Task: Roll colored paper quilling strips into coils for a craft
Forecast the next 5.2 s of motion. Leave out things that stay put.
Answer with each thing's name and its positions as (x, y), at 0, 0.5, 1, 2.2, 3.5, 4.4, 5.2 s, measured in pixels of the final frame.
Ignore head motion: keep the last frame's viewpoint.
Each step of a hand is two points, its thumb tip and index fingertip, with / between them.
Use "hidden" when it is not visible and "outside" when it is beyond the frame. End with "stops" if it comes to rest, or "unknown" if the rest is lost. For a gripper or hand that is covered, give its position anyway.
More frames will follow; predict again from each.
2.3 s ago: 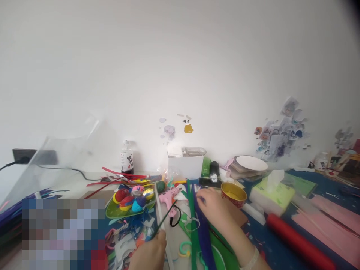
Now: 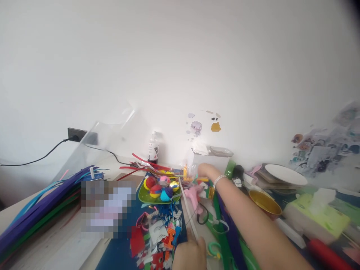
green paper strip: (190, 221) (190, 218) (191, 217) (176, 201) (194, 232) (193, 234) hidden
white tape roll: hidden hidden (188, 178) (216, 170) (196, 205) (197, 204) (198, 203)
left hand: (206, 261)/(202, 247) (203, 260)/(200, 246) (195, 252)/(199, 247) (192, 216)/(200, 202) (203, 224)/(203, 225) (201, 223)/(205, 218) (198, 217)/(197, 213)
right hand: (194, 176)/(194, 175) (180, 185)/(180, 183) (185, 173)/(185, 170) (216, 156)/(211, 157) (211, 214)/(207, 220) (211, 213)/(207, 216) (212, 216)/(206, 218)

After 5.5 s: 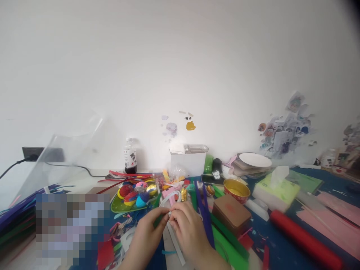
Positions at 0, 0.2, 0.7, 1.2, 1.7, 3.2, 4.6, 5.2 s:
green paper strip: hidden hidden hidden hidden hidden (171, 216) (165, 249) (164, 247)
white tape roll: (170, 204) (170, 202) (172, 205) (171, 204) (178, 210) hidden (231, 204) (231, 204)
left hand: (169, 213)/(172, 213) (170, 213)/(172, 214) (170, 217)/(171, 215) (167, 212)/(166, 214) (175, 220)/(177, 221) (175, 217)/(172, 216) (174, 216)/(171, 201) (177, 219)/(175, 235)
right hand: (174, 217)/(169, 223) (174, 221)/(167, 225) (176, 229)/(168, 233) (173, 235)/(164, 243) (189, 209)/(184, 212) (214, 182)/(211, 185) (177, 217)/(176, 201) (181, 212)/(179, 219)

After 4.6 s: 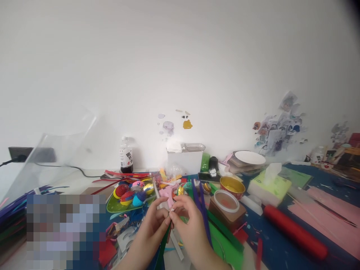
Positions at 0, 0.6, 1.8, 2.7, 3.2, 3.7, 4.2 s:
green paper strip: (163, 246) (162, 245) hidden (151, 231) (150, 232) (155, 235) (160, 238)
green paper strip: (193, 220) (193, 220) (193, 220) (193, 220) (193, 226) (197, 190) (192, 190)
left hand: (172, 213)/(168, 199) (175, 217)/(173, 232) (167, 218)/(170, 228) (162, 204)/(160, 211) (163, 203)/(161, 213) (169, 211)/(166, 220) (174, 219)/(174, 223)
right hand: (174, 215)/(173, 199) (178, 210)/(176, 217) (176, 214)/(169, 223) (202, 187)/(203, 192) (195, 250)/(188, 243) (181, 215)/(175, 219) (177, 212)/(173, 211)

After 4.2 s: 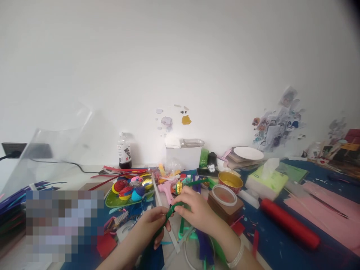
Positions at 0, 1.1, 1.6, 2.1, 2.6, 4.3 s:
green paper strip: (159, 232) (169, 218) (170, 214) (170, 211) (166, 205) hidden
green paper strip: (190, 185) (182, 186) (184, 184) (178, 205) (180, 194) (154, 197)
left hand: (173, 214)/(173, 217) (169, 218)/(172, 227) (170, 213)/(169, 226) (169, 213)/(168, 222) (164, 206)/(162, 214) (163, 198)/(160, 193)
right hand: (175, 207)/(171, 205) (175, 215)/(175, 217) (173, 212)/(172, 217) (183, 195)/(179, 199) (196, 183)/(192, 178) (212, 188)/(207, 182)

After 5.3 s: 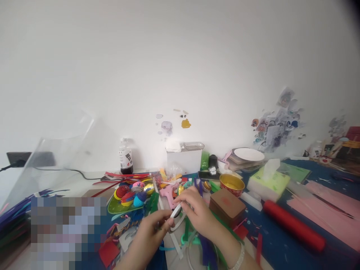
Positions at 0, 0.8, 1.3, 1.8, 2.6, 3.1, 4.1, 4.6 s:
white tape roll: (177, 214) (164, 206) (166, 208) (174, 206) (175, 205) (177, 211) (227, 195) (227, 195)
left hand: (173, 217)/(176, 221) (172, 218)/(169, 221) (172, 217)/(172, 216) (169, 212)/(169, 222) (168, 213)/(169, 215) (170, 214)/(172, 221) (167, 208)/(167, 217) (172, 213)/(172, 227)
right hand: (183, 202)/(174, 204) (175, 210)/(174, 217) (177, 210)/(172, 213) (176, 209)/(172, 216) (180, 228)/(175, 238) (175, 212)/(175, 205) (204, 185)/(200, 184) (177, 212)/(169, 206)

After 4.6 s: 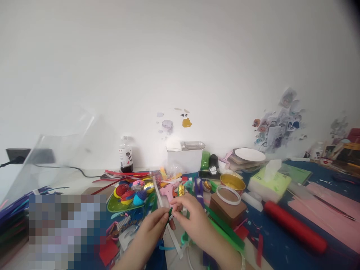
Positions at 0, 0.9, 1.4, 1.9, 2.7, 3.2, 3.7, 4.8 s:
green paper strip: (152, 202) (152, 203) (153, 203) (151, 203) (151, 203) (152, 202) (153, 198) (161, 202)
left hand: (173, 212)/(172, 226) (172, 212)/(168, 230) (174, 218)/(172, 233) (169, 214)/(168, 226) (166, 218)/(169, 230) (167, 212)/(168, 224) (161, 206)/(160, 218) (172, 219)/(173, 229)
right hand: (178, 212)/(170, 205) (175, 209)/(172, 206) (176, 207)/(176, 216) (174, 209)/(168, 208) (176, 213)/(169, 217) (196, 191)/(194, 198) (202, 195)/(193, 197) (179, 209)/(180, 216)

